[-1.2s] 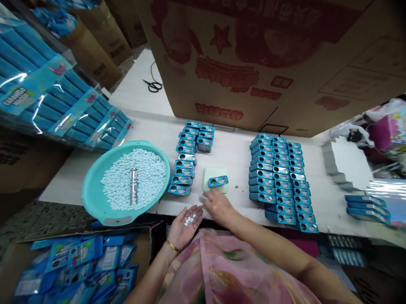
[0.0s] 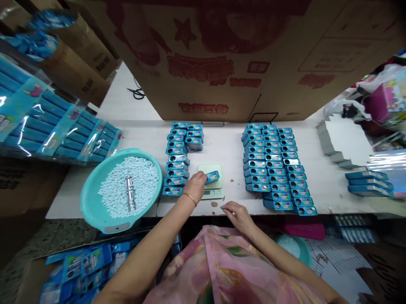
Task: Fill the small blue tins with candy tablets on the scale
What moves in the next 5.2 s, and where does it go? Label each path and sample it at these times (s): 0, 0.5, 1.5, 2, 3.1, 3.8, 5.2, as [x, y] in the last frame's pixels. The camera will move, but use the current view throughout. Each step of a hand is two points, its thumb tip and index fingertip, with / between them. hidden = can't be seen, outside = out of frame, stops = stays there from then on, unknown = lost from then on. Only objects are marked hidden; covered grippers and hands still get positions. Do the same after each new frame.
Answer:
handful of pale candy tablets: hidden hidden [138, 193] [130, 198] [188, 194] [185, 212] [192, 207]
left hand: [205, 182]/[211, 181] [210, 181]/[211, 177] [135, 185]/[137, 185] [124, 192]/[124, 191] [186, 187]/[188, 186] [185, 206]/[185, 202] [192, 199]/[196, 193]
right hand: [225, 210]/[220, 210] [226, 205]/[221, 204] [225, 211]/[220, 211] [197, 210]/[192, 210] [205, 179]/[200, 178] [210, 188]/[202, 182] [208, 180]/[202, 179]

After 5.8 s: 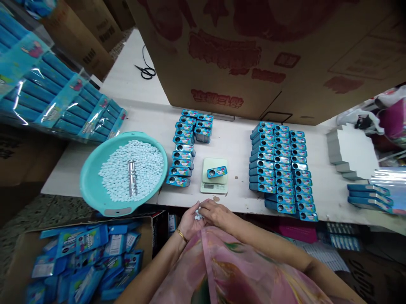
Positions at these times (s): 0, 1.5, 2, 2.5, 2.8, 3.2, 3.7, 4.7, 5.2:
small blue tin: [217, 171] [217, 171] [217, 171] [217, 171] [217, 171] [217, 171] [214, 172] [200, 138] [200, 138]
handful of pale candy tablets: [198, 215] [198, 209] [201, 194] [201, 198] [201, 200] [201, 204] [197, 197] hidden hidden
left hand: [202, 202]/[210, 198] [201, 201]/[205, 201] [201, 187]/[207, 184] [205, 197]/[208, 197] [208, 202]/[213, 204] [203, 197]/[207, 193] [197, 191]/[201, 187] [213, 178]/[214, 173] [221, 187]/[218, 182]

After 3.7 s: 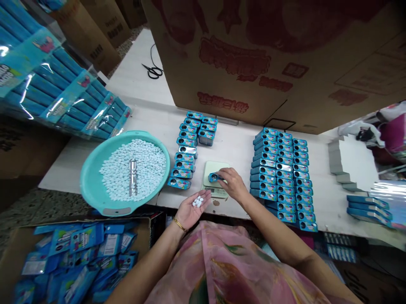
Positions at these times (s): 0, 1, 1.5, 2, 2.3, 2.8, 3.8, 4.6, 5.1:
small blue tin: [217, 177] [204, 142] stops
small blue tin: [266, 195] [267, 195] [267, 195] [262, 198] [242, 181] [242, 181] [240, 179] [205, 149] [205, 149]
handful of pale candy tablets: [198, 201] hidden hidden [212, 206] [206, 206] [204, 220] [219, 208] [208, 209] [211, 210]
left hand: [199, 194]/[203, 191] [214, 182]/[215, 176] [222, 192]/[219, 186] [217, 199]/[218, 197] [209, 199]/[213, 197] [209, 207]/[217, 207] [220, 200]/[224, 201] [210, 201]/[213, 201] [211, 202]/[215, 203]
right hand: [219, 181]/[215, 175] [269, 199]/[267, 193] [271, 195]/[268, 193] [264, 198]/[259, 196] [241, 185]/[237, 183] [206, 218]/[205, 217] [243, 185]/[240, 177] [265, 192]/[265, 189] [267, 191]/[264, 190]

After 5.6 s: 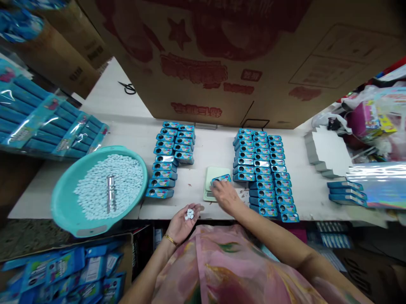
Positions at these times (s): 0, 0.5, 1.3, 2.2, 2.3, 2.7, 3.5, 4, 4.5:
handful of pale candy tablets: [189, 214] [191, 223] [199, 203] hidden hidden hidden hidden hidden hidden
handful of pale candy tablets: hidden hidden hidden hidden hidden hidden [102, 198] [152, 197] [185, 209]
left hand: [190, 207]/[193, 205] [194, 211]/[198, 211] [205, 198]/[206, 193] [215, 183]/[218, 179] [194, 178]/[196, 175] [140, 183]/[132, 181] [93, 199]/[93, 196] [144, 190]/[145, 189] [184, 199]/[185, 200]
right hand: [212, 194]/[209, 193] [196, 220]/[194, 219] [218, 183]/[215, 182] [240, 201]/[236, 200] [240, 202]/[236, 201] [234, 208]/[230, 208] [226, 210]/[223, 211] [198, 215]/[192, 212] [208, 221]/[203, 219]

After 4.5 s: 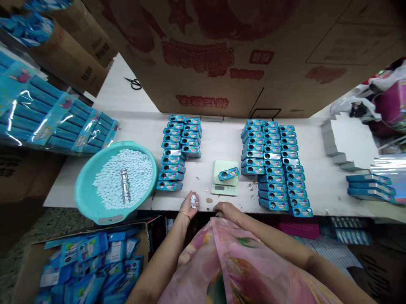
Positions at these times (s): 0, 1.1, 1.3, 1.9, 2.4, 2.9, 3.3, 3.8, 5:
handful of pale candy tablets: [193, 201] [195, 203] [201, 199] [204, 199] [210, 191] [203, 207] [206, 204] [207, 200] [204, 199]
left hand: [193, 191]/[194, 192] [194, 194]/[196, 195] [200, 190]/[201, 190] [206, 192]/[208, 190] [207, 184]/[210, 183] [206, 198]/[212, 195] [207, 196]/[210, 194] [205, 194]/[208, 192] [204, 193]/[207, 191]
right hand: [216, 213]/[211, 211] [222, 191]/[217, 189] [228, 181]/[224, 178] [209, 203]/[206, 202] [227, 176]/[224, 174] [208, 209]/[204, 204] [212, 201]/[210, 200] [228, 174]/[225, 173] [228, 184]/[225, 178]

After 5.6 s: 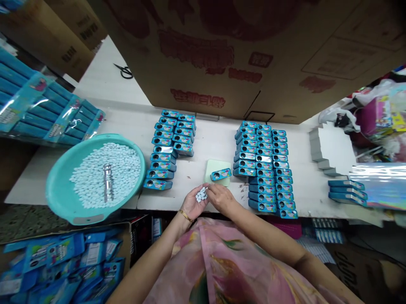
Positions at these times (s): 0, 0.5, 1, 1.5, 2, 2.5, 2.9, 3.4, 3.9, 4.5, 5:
small blue tin: [221, 175] [211, 172] [183, 154] stops
small blue tin: [246, 171] [246, 171] [247, 172] [233, 175] [219, 176] stops
handful of pale candy tablets: [201, 194] [181, 203] [173, 207] [186, 204] [187, 208] [190, 206] [193, 216] [199, 198] [196, 200] [194, 215] [197, 196]
left hand: [202, 187]/[206, 184] [181, 197]/[184, 192] [172, 201]/[176, 195] [187, 197]/[190, 193] [187, 202]/[191, 197] [191, 200]/[194, 196] [196, 204]/[199, 204] [200, 190]/[204, 186] [197, 191]/[201, 189] [198, 203]/[201, 202] [199, 187]/[204, 183]
right hand: [208, 194]/[205, 192] [214, 175]/[211, 167] [224, 167]/[222, 163] [234, 177]/[231, 177] [228, 175]/[220, 172] [210, 196]/[205, 192] [202, 217]/[197, 212] [209, 191]/[204, 189] [207, 196]/[202, 191] [200, 216]/[197, 213] [216, 180]/[209, 178]

